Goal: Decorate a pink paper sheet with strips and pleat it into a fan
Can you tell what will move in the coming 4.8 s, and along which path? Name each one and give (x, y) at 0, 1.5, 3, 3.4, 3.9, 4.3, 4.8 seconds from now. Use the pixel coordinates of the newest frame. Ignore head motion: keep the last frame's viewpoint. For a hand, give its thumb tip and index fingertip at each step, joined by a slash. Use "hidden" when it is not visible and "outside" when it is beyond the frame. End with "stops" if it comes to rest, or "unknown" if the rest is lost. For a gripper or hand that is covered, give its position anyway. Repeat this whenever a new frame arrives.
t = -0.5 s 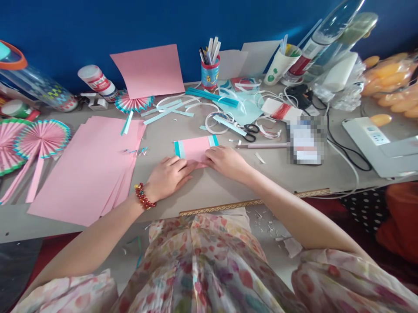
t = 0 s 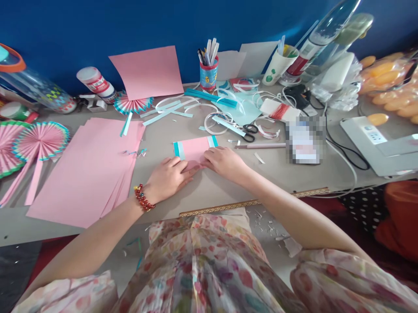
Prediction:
left hand: (193, 179)/(198, 169) (202, 180)/(206, 164) (202, 187)/(206, 166) (191, 204)/(191, 167) (191, 202)/(189, 167) (179, 184)/(174, 159) (187, 172)/(190, 151)
right hand: (203, 162)/(207, 162) (222, 161)/(225, 165) (218, 188)/(215, 162) (216, 190)/(215, 162) (215, 185)/(215, 159) (198, 170)/(198, 170) (187, 176)/(183, 167)

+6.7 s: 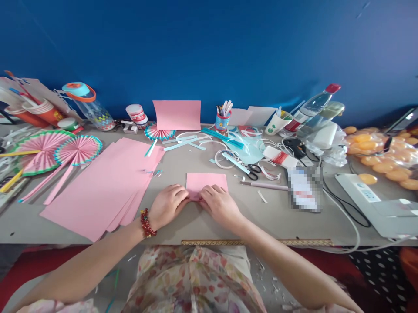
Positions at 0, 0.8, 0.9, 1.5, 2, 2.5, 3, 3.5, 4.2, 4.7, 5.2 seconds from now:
right hand: (201, 201)/(202, 200) (201, 193)/(204, 193) (201, 193)/(203, 193) (202, 191)/(202, 195) (202, 192)/(201, 194) (202, 192)/(201, 195) (203, 193)/(201, 194) (208, 191)/(213, 193) stops

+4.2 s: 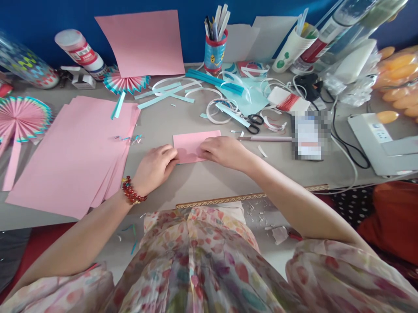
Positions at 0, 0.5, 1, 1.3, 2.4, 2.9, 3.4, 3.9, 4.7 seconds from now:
pink pleated paper with blue edge strips: (197, 146) (197, 146) (197, 146) (197, 143) (199, 144) (199, 146) (199, 145) (200, 146) (200, 136)
left hand: (178, 159)/(177, 162) (178, 159)/(176, 162) (177, 159)/(176, 162) (191, 166)/(194, 165) (195, 169)/(202, 164) (193, 170)/(202, 164) (192, 170)/(206, 163) (188, 194)/(188, 159) (182, 172)/(182, 151)
right hand: (200, 153)/(204, 155) (199, 156)/(205, 155) (199, 156)/(204, 154) (202, 155)/(205, 155) (221, 153)/(225, 157) (219, 156)/(222, 157) (227, 163)/(216, 154) (220, 181)/(217, 153) (196, 157)/(198, 153)

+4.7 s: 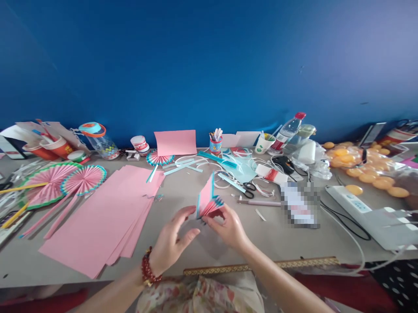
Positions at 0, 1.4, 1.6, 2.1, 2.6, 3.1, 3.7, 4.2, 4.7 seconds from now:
pink pleated paper with blue edge strips: (208, 200) (199, 205) (198, 204) (195, 205) stops
left hand: (194, 229)/(195, 210) (187, 218)/(189, 219) (186, 215)/(187, 217) (185, 210)/(185, 214) (184, 210)/(182, 213) (183, 209)/(182, 211) (184, 210)/(182, 213) (184, 211)/(183, 214) (184, 214)/(187, 214)
right hand: (205, 217)/(206, 213) (205, 220)/(205, 221) (197, 217)/(199, 218) (192, 213)/(195, 211) (194, 210)/(195, 213) stops

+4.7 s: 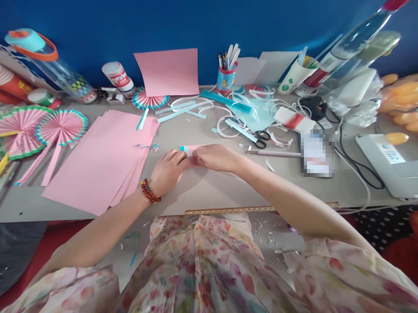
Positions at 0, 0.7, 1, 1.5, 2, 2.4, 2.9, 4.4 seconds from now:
pink pleated paper with blue edge strips: (194, 154) (202, 154) stops
left hand: (184, 164)/(188, 164) (186, 168)/(192, 167) (186, 168)/(192, 167) (185, 168)/(191, 168) (185, 169)/(198, 166) (188, 170)/(199, 165) (201, 175)/(212, 165) (191, 182)/(195, 162)
right hand: (198, 159)/(198, 162) (216, 158)/(218, 161) (218, 157)/(217, 162) (216, 160)/(216, 162) (214, 161)/(215, 161) (215, 163)/(221, 158) (222, 158)/(225, 160) (221, 183)/(220, 160)

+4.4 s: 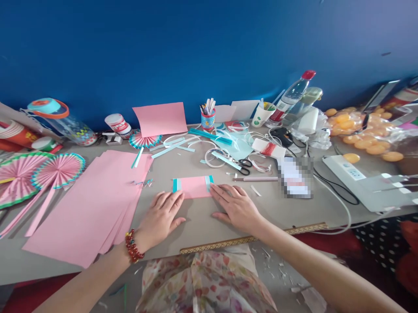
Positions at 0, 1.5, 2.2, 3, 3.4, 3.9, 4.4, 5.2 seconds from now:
pink pleated paper with blue edge strips: (193, 187) (200, 184) (195, 187) (185, 187) stops
left hand: (183, 216)/(186, 195) (178, 190)/(184, 186) (180, 199)/(179, 203) (181, 190)/(179, 192) stops
right hand: (213, 214)/(210, 190) (195, 201)/(196, 202) (200, 198)/(201, 200) (190, 189)/(192, 188) (187, 191)/(191, 190) (185, 192)/(189, 193) stops

